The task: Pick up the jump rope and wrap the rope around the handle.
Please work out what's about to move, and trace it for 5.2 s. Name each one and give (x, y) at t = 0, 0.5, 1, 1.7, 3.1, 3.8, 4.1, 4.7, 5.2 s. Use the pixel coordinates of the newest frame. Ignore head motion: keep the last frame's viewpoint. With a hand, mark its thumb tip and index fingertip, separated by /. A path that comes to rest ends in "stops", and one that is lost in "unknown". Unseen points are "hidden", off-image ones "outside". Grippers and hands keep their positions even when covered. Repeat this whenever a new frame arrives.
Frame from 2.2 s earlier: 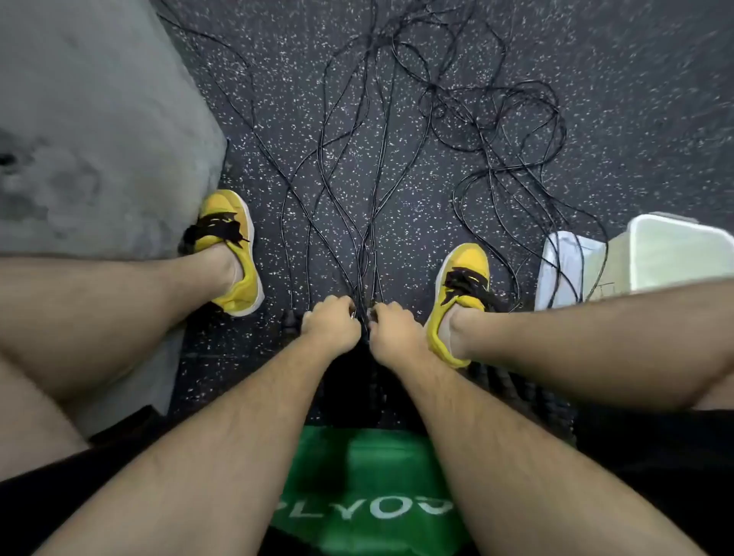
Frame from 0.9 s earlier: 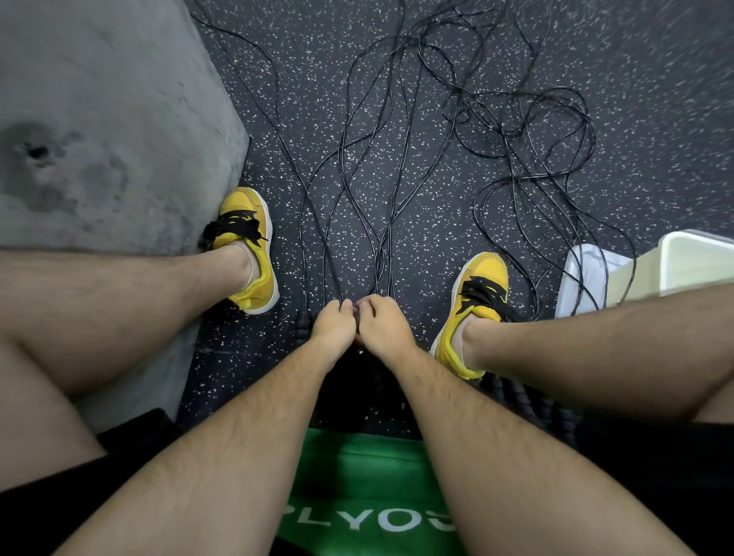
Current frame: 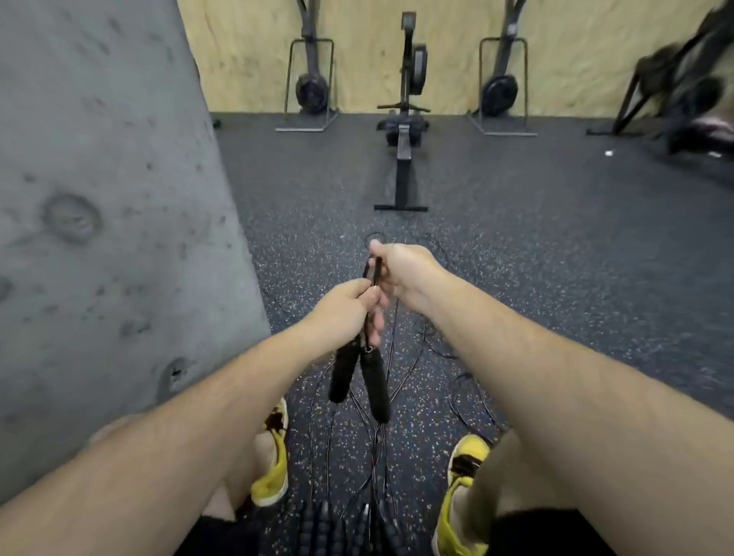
black jump rope with foam handles: (360, 365) (380, 324) (372, 314) (374, 293) (384, 252) (378, 249) (374, 246) (362, 222) (355, 248)
left hand: (374, 290)/(383, 305) (388, 268)/(397, 276) (384, 281)/(388, 288) (382, 253)/(376, 270) (361, 220)/(365, 263) (356, 261)/(359, 245) (368, 259)/(357, 234) (343, 243)/(349, 202) (345, 271)/(343, 227)
right hand: (371, 247)/(369, 257) (379, 228)/(376, 232) (379, 234)/(376, 231) (380, 231)/(378, 257) (388, 276)/(397, 246) (386, 268)/(391, 232) (372, 257)/(387, 214) (315, 279)/(311, 281) (379, 244)/(390, 256)

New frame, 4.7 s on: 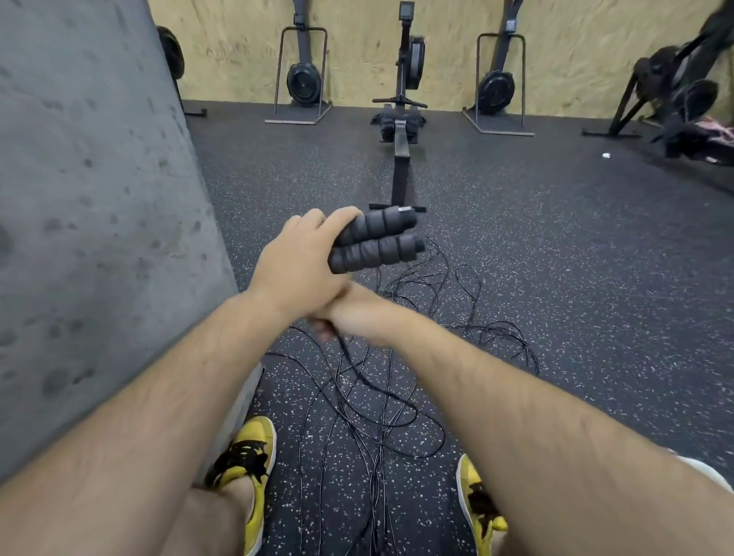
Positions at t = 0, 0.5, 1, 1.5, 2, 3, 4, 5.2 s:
black jump rope with foam handles: (369, 241) (359, 272) (377, 264) (377, 283) (396, 260) (400, 264) (397, 275) (383, 258)
left hand: (345, 267)/(354, 216) (346, 299)/(344, 244) (390, 293)/(363, 235) (384, 309)/(366, 265) (410, 287)/(385, 256) (417, 296)/(394, 258) (410, 311)/(395, 259) (385, 295)/(372, 240)
right hand: (309, 310)/(304, 312) (391, 270)/(404, 284) (400, 269)/(410, 259) (423, 262)/(412, 256) (410, 299)/(401, 305) (426, 269)/(412, 275) (428, 303)/(411, 311) (384, 298)/(384, 311)

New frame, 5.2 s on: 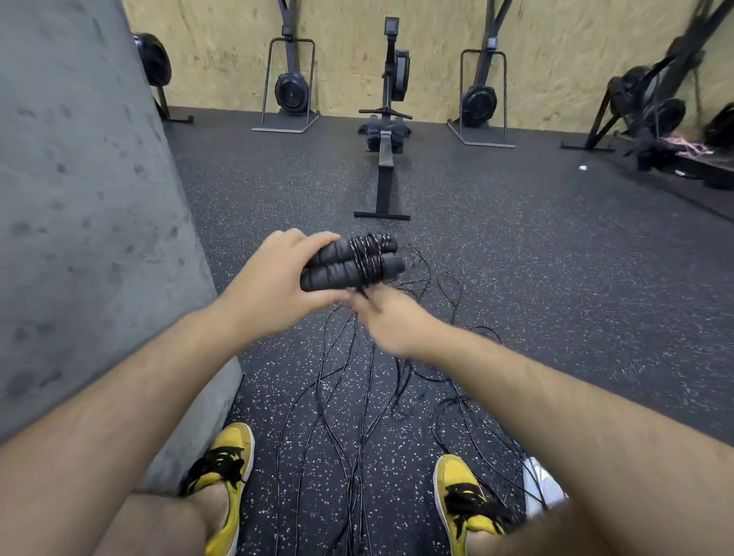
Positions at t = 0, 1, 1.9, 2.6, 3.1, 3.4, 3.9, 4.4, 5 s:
black jump rope with foam handles: (351, 263) (362, 291) (366, 321) (321, 292) (365, 315) (365, 262) (311, 217) (299, 227) (335, 223)
left hand: (351, 297)/(341, 245) (353, 325)/(353, 270) (350, 343)/(356, 297) (295, 311)/(301, 279) (343, 335)/(350, 291) (359, 302)/(356, 267) (320, 241)/(302, 181) (297, 228)/(281, 181) (333, 241)/(323, 193)
right hand: (353, 301)/(354, 313) (377, 315)/(372, 328) (373, 257)/(374, 265) (312, 335)/(323, 341) (362, 261)/(364, 263) (375, 285)/(373, 300) (326, 271)/(327, 250) (305, 302)/(291, 270) (313, 305)/(319, 282)

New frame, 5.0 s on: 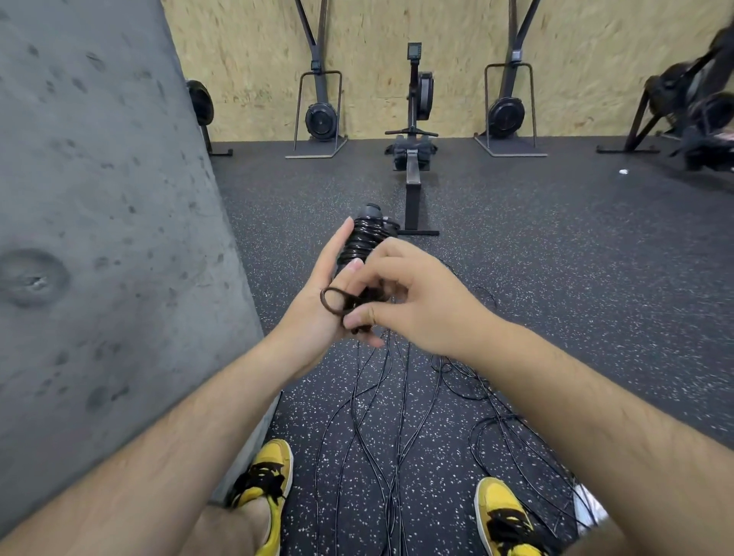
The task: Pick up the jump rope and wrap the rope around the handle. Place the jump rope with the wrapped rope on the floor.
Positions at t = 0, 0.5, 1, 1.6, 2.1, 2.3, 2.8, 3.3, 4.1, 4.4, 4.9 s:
black jump rope with foam handles: (367, 246) (362, 257) (365, 256) (352, 255) (343, 252) (353, 251) (346, 249) (341, 260) (306, 316) (305, 395) (282, 444)
left hand: (365, 263)/(354, 219) (355, 253)/(349, 212) (358, 252)/(353, 212) (353, 259)/(339, 209) (343, 260)/(330, 204) (348, 254)/(338, 209) (343, 254)/(326, 208) (347, 272)/(324, 225) (330, 353)/(296, 311) (315, 426)/(292, 405) (289, 466)/(265, 457)
right hand: (348, 323)/(354, 301) (390, 292)/(404, 291) (400, 290)/(409, 293) (370, 294)/(376, 285) (368, 289)/(369, 280) (350, 281)/(355, 277) (350, 274)/(351, 273) (352, 287)/(348, 286) (319, 339)/(321, 326) (308, 415)/(310, 413) (306, 459)/(302, 451)

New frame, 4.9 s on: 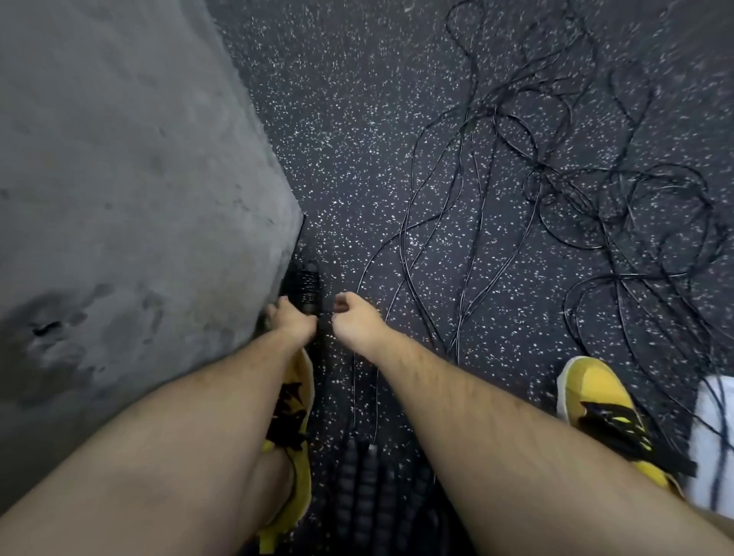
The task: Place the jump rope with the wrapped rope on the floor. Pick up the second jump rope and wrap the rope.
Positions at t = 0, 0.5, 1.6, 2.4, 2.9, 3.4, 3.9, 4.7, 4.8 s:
black jump rope with foam handles: (358, 493) (362, 486) (396, 488) (431, 452) (446, 423) (448, 423) (471, 442) (465, 438) (470, 459)
left hand: (318, 316)/(287, 301) (367, 398)/(367, 389) (401, 430)/(417, 441) (419, 364)/(421, 358) (421, 336)/(429, 327) (417, 345)/(429, 344) (445, 332)/(455, 328) (441, 273)/(453, 282) (453, 271)/(470, 286)
right hand: (339, 321)/(333, 306) (376, 412)/(379, 387) (410, 336)/(399, 349) (457, 369)/(446, 347) (443, 308)/(446, 301) (445, 305)/(451, 310) (459, 302)/(468, 309) (446, 288)/(454, 287) (452, 279)/(462, 279)

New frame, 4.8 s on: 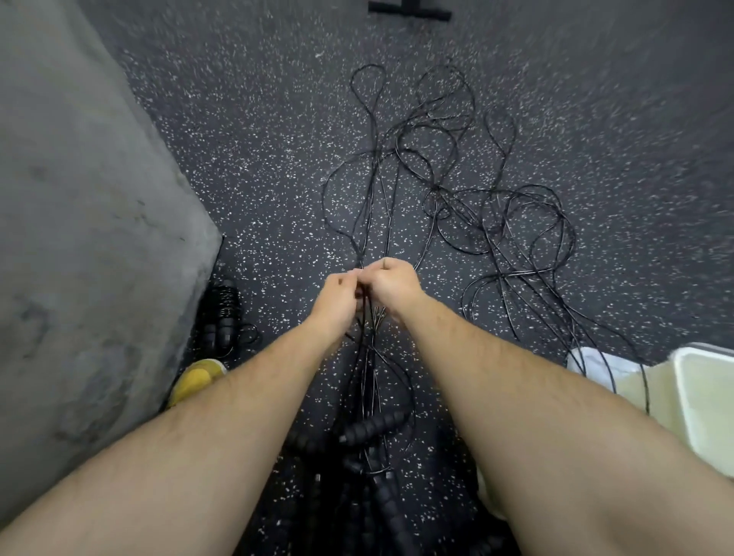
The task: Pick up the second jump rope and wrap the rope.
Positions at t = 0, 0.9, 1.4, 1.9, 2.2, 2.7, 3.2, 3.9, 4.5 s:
black jump rope with foam handles: (367, 429) (439, 366) (374, 462) (414, 498) (414, 453) (452, 494) (498, 547) (435, 452) (333, 510)
left hand: (354, 271)/(370, 284) (413, 70)/(441, 71) outside (438, 1)/outside (522, 60)/(558, 39) outside outside outside unknown
right hand: (354, 279)/(362, 277) outside (475, 12)/(444, 5) (501, 3)/(472, 36) outside/(503, 17) outside (526, 68)/(506, 66) outside outside

